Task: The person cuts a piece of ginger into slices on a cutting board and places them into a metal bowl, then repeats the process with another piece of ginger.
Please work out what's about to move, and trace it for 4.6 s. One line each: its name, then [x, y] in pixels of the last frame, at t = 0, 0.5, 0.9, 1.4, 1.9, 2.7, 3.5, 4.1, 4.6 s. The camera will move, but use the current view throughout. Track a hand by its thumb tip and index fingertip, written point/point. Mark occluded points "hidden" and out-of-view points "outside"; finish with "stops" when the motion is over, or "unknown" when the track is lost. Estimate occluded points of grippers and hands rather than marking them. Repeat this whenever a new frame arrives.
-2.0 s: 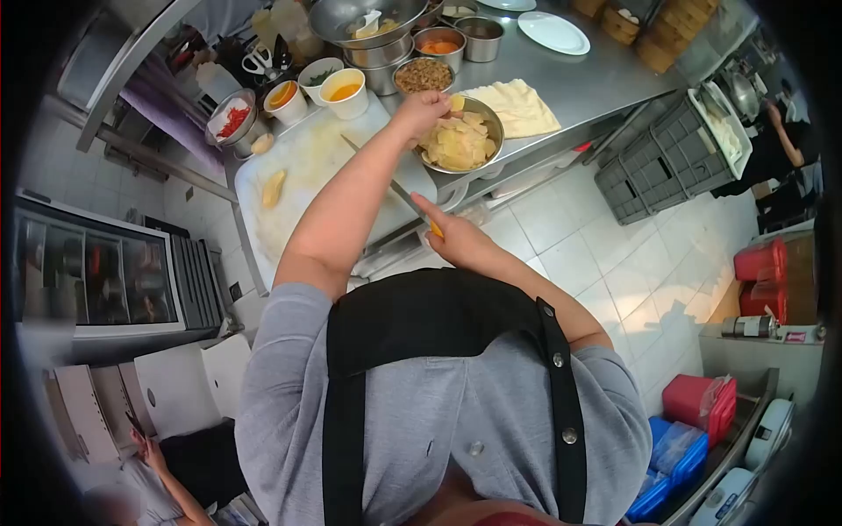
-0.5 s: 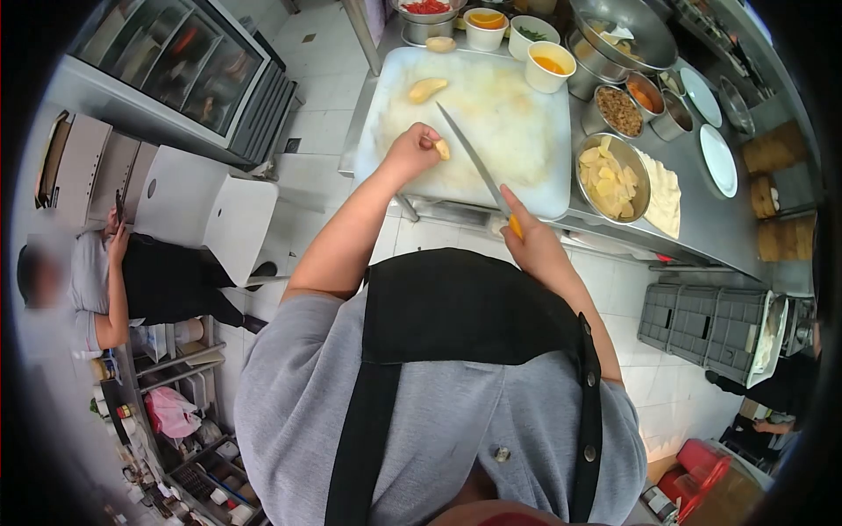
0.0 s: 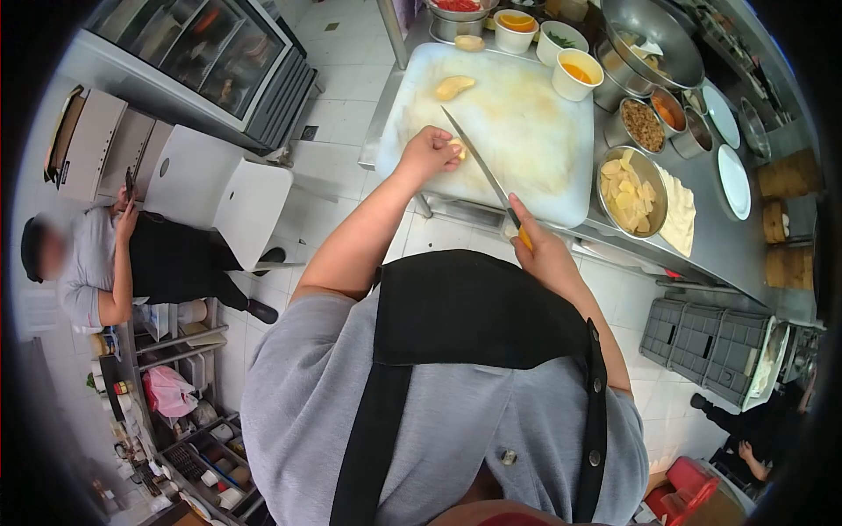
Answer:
yellow-handled kitchen knife: [493, 183] [506, 177] [497, 186] [510, 190] [515, 194] [511, 191] [511, 187] [499, 163] [514, 191]
small peeled ginger piece: [457, 149] [467, 133] [466, 153] [473, 147] [479, 144] stops
left hand: [459, 146]/[450, 138] [466, 146]/[460, 137] [470, 163]/[456, 153] [474, 146]/[467, 140] [483, 143]/[474, 138] stops
right hand: [516, 243]/[515, 195] [524, 241]/[525, 194] [521, 249]/[518, 204] [528, 249]/[529, 203] [530, 258]/[534, 211] [530, 259]/[527, 213] [529, 259]/[530, 209] [515, 217]/[512, 172] [533, 261]/[534, 211]

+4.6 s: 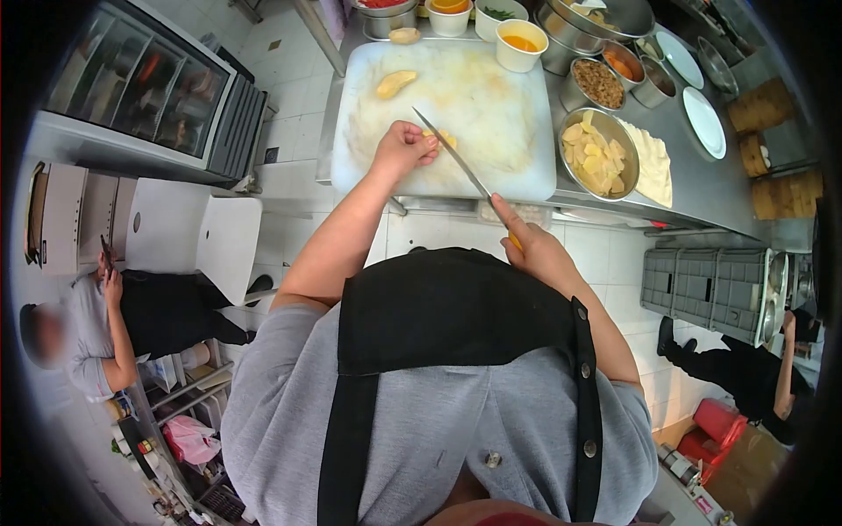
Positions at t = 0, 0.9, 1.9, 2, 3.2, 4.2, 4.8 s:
yellow-handled kitchen knife: [474, 179] [465, 170] [464, 173] [467, 175] [463, 171] [462, 169] [456, 164]
right hand: [507, 246]/[497, 196] [494, 229]/[484, 180] [497, 237]/[487, 187] [501, 244]/[491, 191] [497, 237]/[487, 187] [495, 235]/[485, 182] [488, 224]/[476, 173]

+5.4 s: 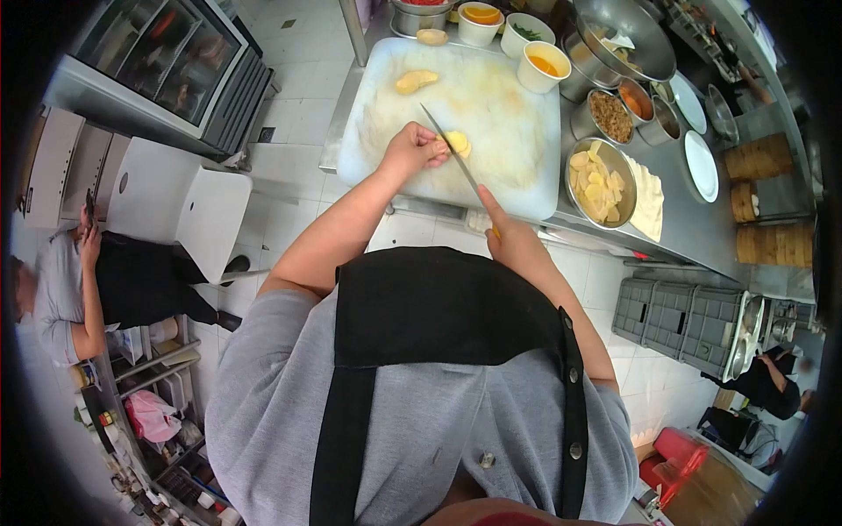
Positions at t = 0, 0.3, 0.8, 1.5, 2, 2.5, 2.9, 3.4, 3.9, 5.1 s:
right hand: [491, 234]/[485, 186] [495, 244]/[493, 192] [498, 254]/[496, 203] [493, 238]/[487, 188] [494, 241]/[490, 191] [500, 252]/[496, 200] [494, 238]/[488, 188] [489, 234]/[484, 185] [499, 255]/[497, 202] [483, 222]/[477, 173]

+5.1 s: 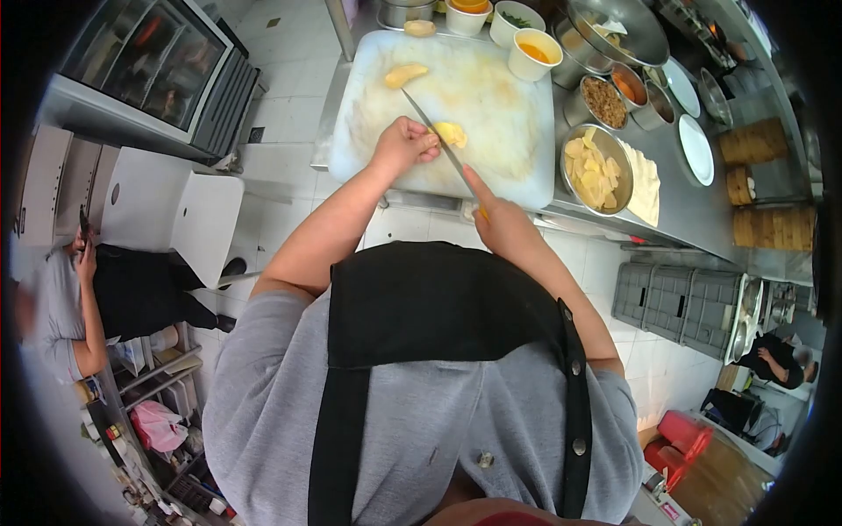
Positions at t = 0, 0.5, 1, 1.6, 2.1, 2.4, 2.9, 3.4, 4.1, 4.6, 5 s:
yellow-handled kitchen knife: [454, 160] [455, 158] [507, 176] [480, 186] [608, 223] [629, 234] [615, 205] [508, 177] [521, 200] [517, 200] [501, 202]
small peeled ginger piece: [430, 131] [433, 132] [410, 139] [409, 141] [409, 141] [409, 141] [409, 141] [420, 144] [466, 158] [453, 150] [458, 159]
bunch of fresh ginger slices: [451, 134] [451, 134] [451, 134] [460, 140] [617, 166] [599, 177] [591, 180] stops
left hand: [435, 134]/[425, 132] [435, 134]/[424, 129] [393, 141]/[391, 125] [464, 151]/[461, 120] [600, 178]/[624, 167] [589, 183]/[604, 174] [552, 148]/[569, 138] [424, 156]/[418, 140] [458, 155]/[463, 149] [444, 156]/[440, 142] [454, 150]/[447, 152]
right hand: [480, 214]/[471, 165] [478, 210]/[472, 162] [510, 215]/[517, 177] [488, 214]/[489, 177] [601, 254]/[616, 222] [615, 265]/[636, 238] [597, 253]/[622, 218] [516, 223]/[522, 190] [536, 229]/[530, 202] [529, 238]/[529, 199] [513, 245]/[515, 202]

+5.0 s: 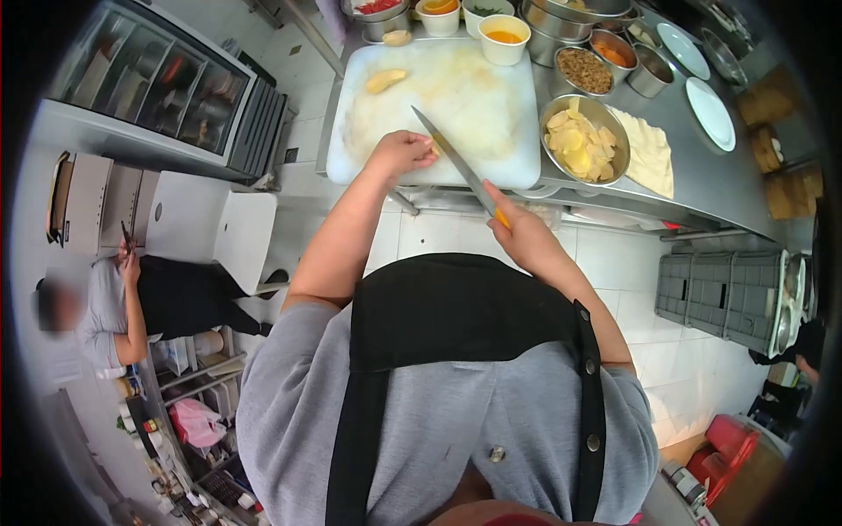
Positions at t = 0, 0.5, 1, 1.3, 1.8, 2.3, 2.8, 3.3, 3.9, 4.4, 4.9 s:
yellow-handled kitchen knife: [474, 181] [470, 185] [472, 178] [462, 186] [455, 182] [457, 178] [454, 181] [451, 178] [446, 168] stops
right hand: [493, 224]/[489, 180] [489, 230]/[488, 186] [490, 228]/[491, 183] [481, 232]/[479, 189] [478, 230]/[472, 185] [480, 231]/[476, 183] [480, 236]/[474, 188] [478, 235]/[470, 187] [470, 221]/[463, 175] [466, 217]/[459, 172] [464, 212]/[458, 167]

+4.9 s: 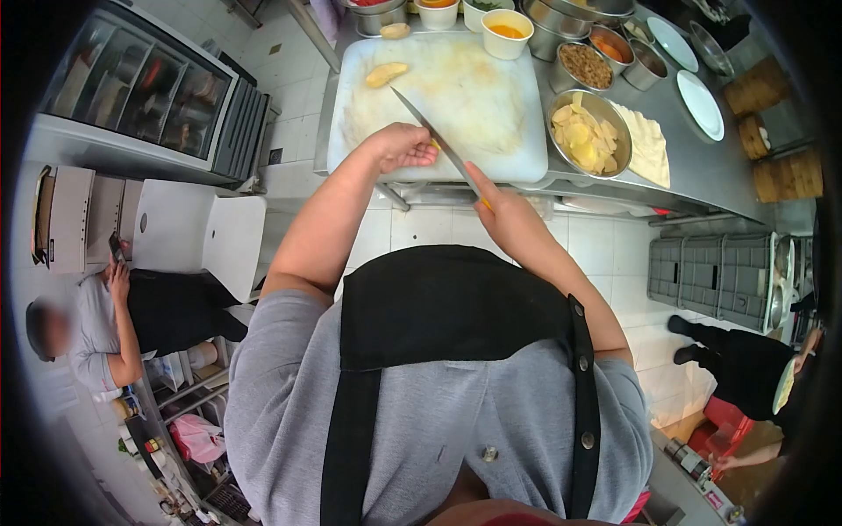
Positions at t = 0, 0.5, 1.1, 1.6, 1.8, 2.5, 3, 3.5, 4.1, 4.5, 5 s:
yellow-handled kitchen knife: [455, 159] [449, 151] [451, 151] [450, 151] [448, 152] [439, 162] [461, 155] [540, 174] [525, 191] [511, 187] [505, 184]
small peeled ginger piece: [434, 143] [435, 145] [437, 149] [434, 146] [435, 146] [412, 156] hidden hidden [403, 149] stops
left hand: [432, 137]/[434, 144] [432, 138]/[435, 145] [435, 141]/[433, 154] [434, 139]/[432, 154] [435, 139]/[434, 153] [408, 152]/[408, 162] [434, 127]/[449, 111] [472, 125]/[471, 118] [462, 150]/[460, 117] [469, 162]/[467, 130] [467, 164]/[469, 131]
right hand: [479, 207]/[473, 163] [473, 197]/[466, 153] [474, 198]/[470, 154] [473, 195]/[468, 151] [467, 192]/[461, 150] [466, 204]/[432, 163] [479, 201]/[478, 151] [543, 221]/[553, 176] [543, 221]/[538, 193] [527, 214]/[523, 184] [518, 209]/[517, 179]

